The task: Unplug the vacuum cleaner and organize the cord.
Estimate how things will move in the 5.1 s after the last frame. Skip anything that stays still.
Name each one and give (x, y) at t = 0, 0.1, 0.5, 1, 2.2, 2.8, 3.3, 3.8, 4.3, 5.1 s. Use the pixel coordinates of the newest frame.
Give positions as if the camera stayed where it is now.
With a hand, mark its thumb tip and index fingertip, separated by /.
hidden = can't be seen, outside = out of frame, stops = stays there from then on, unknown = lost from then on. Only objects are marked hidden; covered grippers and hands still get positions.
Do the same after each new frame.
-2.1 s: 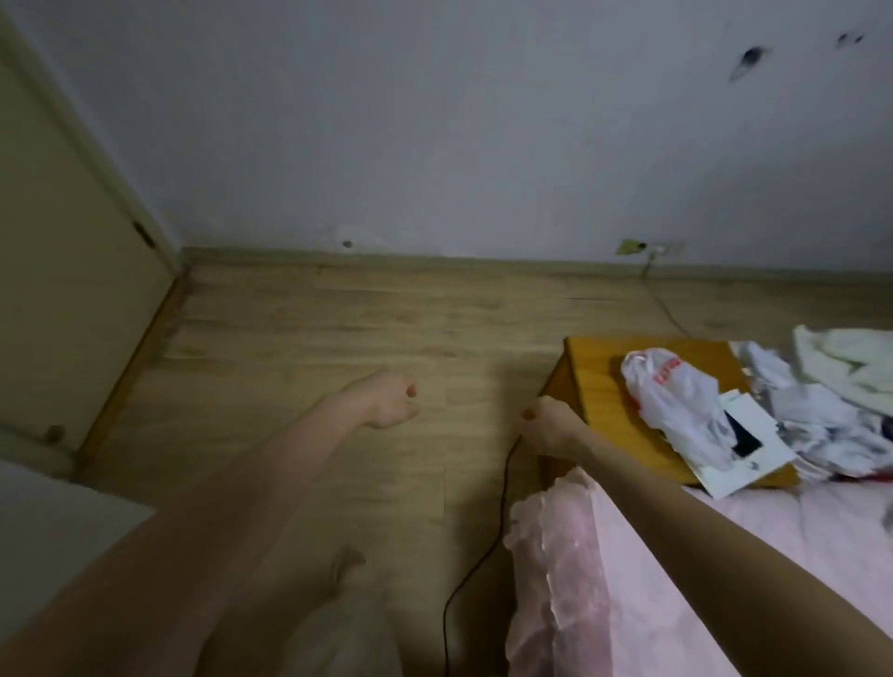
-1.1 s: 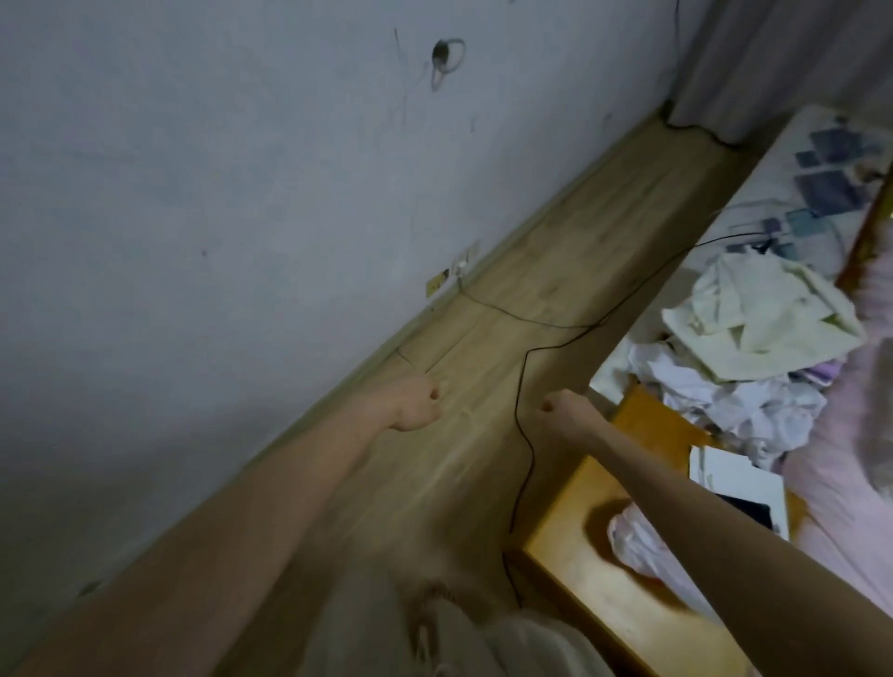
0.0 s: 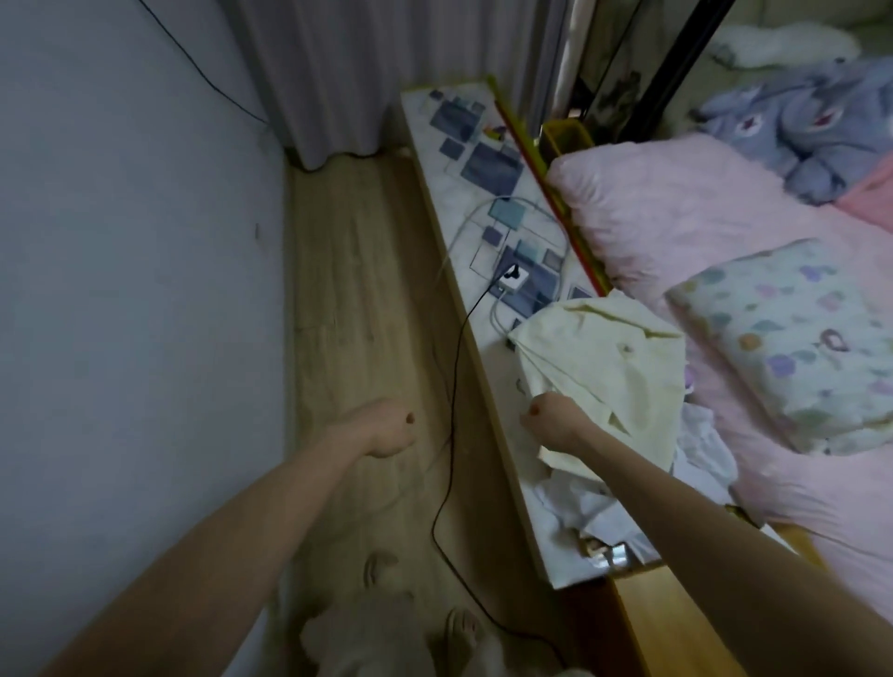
black vacuum power cord: (451, 468) (451, 468) (451, 468) (451, 468) (509, 259) (494, 266) (476, 274) (422, 312) (484, 507) hidden
left hand: (418, 428)/(411, 421) (414, 389)/(408, 383) (425, 284)/(419, 290) (486, 264)/(487, 266) (507, 260)/(510, 264) (506, 225)/(510, 229) (485, 239)/(490, 246) (460, 278)/(458, 293) (604, 484)/(572, 494) unknown
right hand: (526, 413)/(535, 430) (514, 380)/(521, 395) (515, 288)/(516, 297) (519, 271)/(533, 260) (506, 289)/(516, 276) (506, 292)/(517, 274) (514, 281)/(518, 280) (499, 326)/(498, 334) (596, 492)/(587, 496) unknown

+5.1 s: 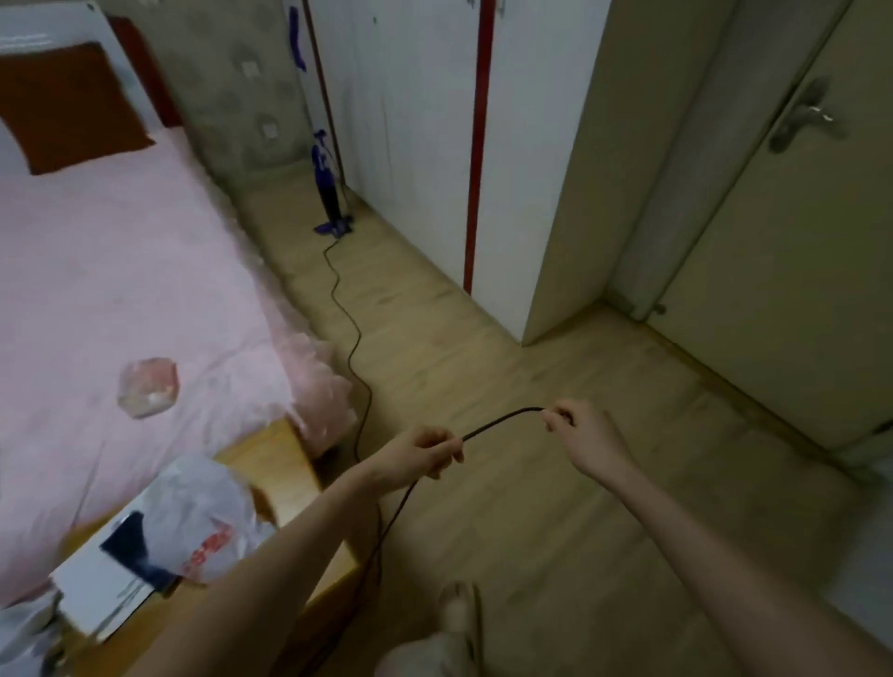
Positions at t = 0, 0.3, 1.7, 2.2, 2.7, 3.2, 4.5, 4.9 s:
black vacuum power cord: (416, 482) (451, 335) (327, 147) (334, 204) (340, 267) (331, 267) (273, 120) (274, 79)
left hand: (460, 443)/(460, 464) (480, 310)/(480, 322) (324, 133)/(330, 134) (333, 204)/(339, 204) (331, 254)/(335, 258) (332, 269)/(330, 272) (252, 124)/(261, 125) (274, 97)/(281, 104)
right hand: (547, 414)/(549, 436) (593, 268)/(590, 284) (364, 117)/(361, 119) (355, 184)/(354, 188) (367, 245)/(368, 249) (346, 250)/(348, 253) (294, 122)/(305, 120) (287, 53)/(290, 58)

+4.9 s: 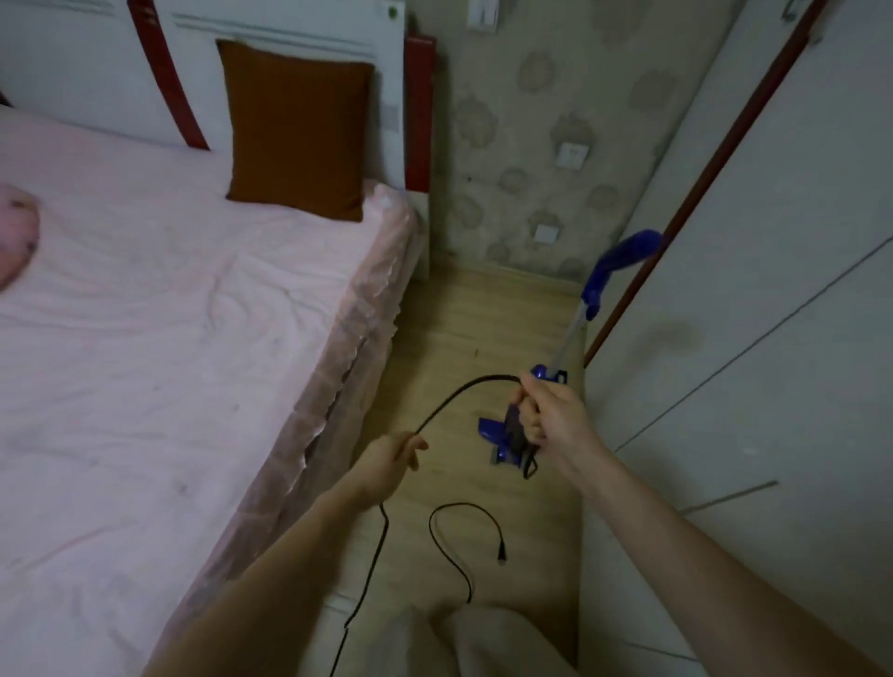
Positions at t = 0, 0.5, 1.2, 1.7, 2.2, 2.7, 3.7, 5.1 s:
black vacuum power cord: (440, 409) (464, 335) (463, 356) (465, 369) (459, 417) (381, 298) (462, 376) (456, 390)
left hand: (418, 434)/(427, 449) (464, 359)/(483, 386) (411, 425)/(417, 446) (448, 359)/(444, 361) (449, 350)/(441, 355) (382, 348)/(401, 372) (389, 457)/(379, 463) (428, 353)/(420, 364)
right hand: (520, 374)/(510, 402) (529, 325)/(517, 355) (495, 275)/(494, 292) (449, 346)/(451, 364) (454, 352)/(459, 370) (490, 305)/(492, 329) (481, 346)/(484, 364) (445, 336)/(451, 356)

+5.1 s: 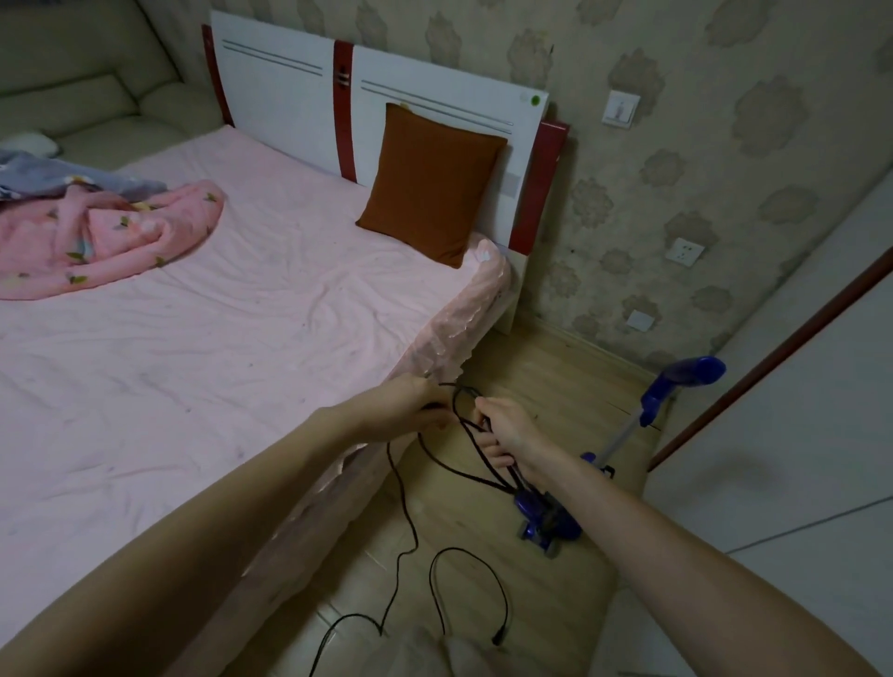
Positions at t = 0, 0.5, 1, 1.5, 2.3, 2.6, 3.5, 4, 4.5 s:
black vacuum power cord: (472, 454) (491, 388) (484, 391) (500, 417) (492, 445) (499, 462) (494, 383) (549, 397) (505, 422)
left hand: (455, 412)/(446, 420) (453, 384)/(459, 412) (460, 406)/(466, 438) (400, 469)/(395, 470) (442, 426)/(431, 439) (463, 414)/(472, 414) (486, 391)/(497, 432) (379, 440)/(383, 455) (422, 474)/(420, 473)
right hand: (478, 401)/(477, 421) (481, 364)/(493, 383) (461, 383)/(465, 391) (520, 386)/(529, 399) (511, 397)/(511, 417) (492, 418)/(491, 435) (483, 368)/(475, 388) (526, 383)/(537, 385) (514, 363)/(507, 378)

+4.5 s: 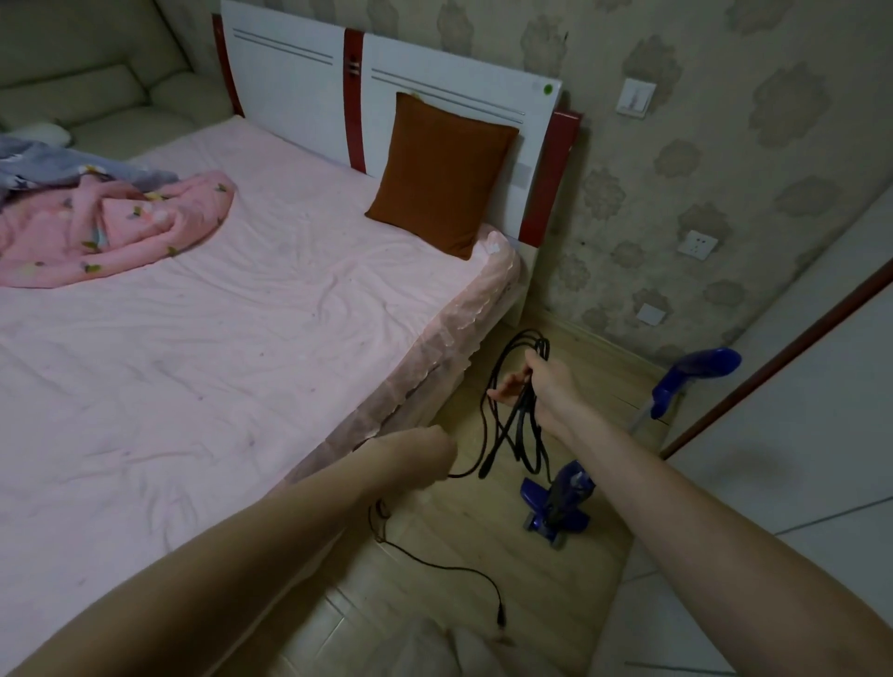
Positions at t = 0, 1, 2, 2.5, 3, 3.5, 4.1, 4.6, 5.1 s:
black vacuum power cord: (516, 412) (511, 438) (518, 363) (604, 419) (561, 443) (537, 440) (556, 434) (522, 427) (519, 389)
left hand: (434, 461)/(431, 461) (489, 406)/(488, 413) (527, 380)/(516, 416) (422, 424)/(411, 448) (380, 396)/(378, 400) (495, 440)/(491, 459) (459, 414)/(454, 435) (489, 403)/(473, 412) (462, 344)/(466, 382)
right hand: (526, 353)/(520, 367) (514, 377)/(504, 399) (510, 340)/(506, 356) (606, 375)/(613, 383) (553, 376)/(553, 394) (543, 366)/(536, 376) (551, 374)/(544, 406) (512, 368)/(515, 397) (500, 359)/(509, 367)

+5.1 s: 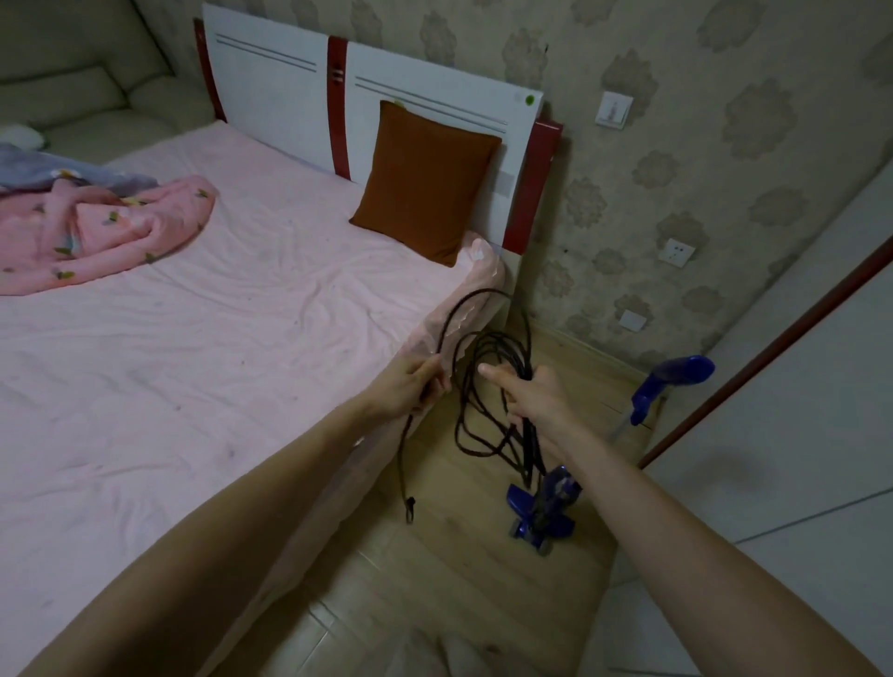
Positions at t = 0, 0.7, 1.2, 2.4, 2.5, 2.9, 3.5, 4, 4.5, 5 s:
black vacuum power cord: (500, 398) (527, 371) (507, 438) (520, 430) (539, 425) (516, 396) (483, 392) (531, 426) (601, 454) (567, 492)
left hand: (442, 354)/(446, 392) (450, 417)/(445, 449) (438, 442)/(421, 446) (401, 391)/(397, 407) (372, 396)/(373, 415) (438, 388)/(445, 416) (452, 395)/(444, 390) (511, 416)/(507, 334) (577, 402)/(545, 420) (602, 466)/(575, 466)
right hand: (480, 368)/(490, 377) (511, 332)/(509, 348) (495, 374)/(492, 391) (493, 397)/(502, 407) (522, 380)/(525, 391) (521, 352)/(519, 366) (500, 356)/(515, 374) (540, 397)/(581, 422) (687, 426)/(703, 469) (632, 475)/(619, 473)

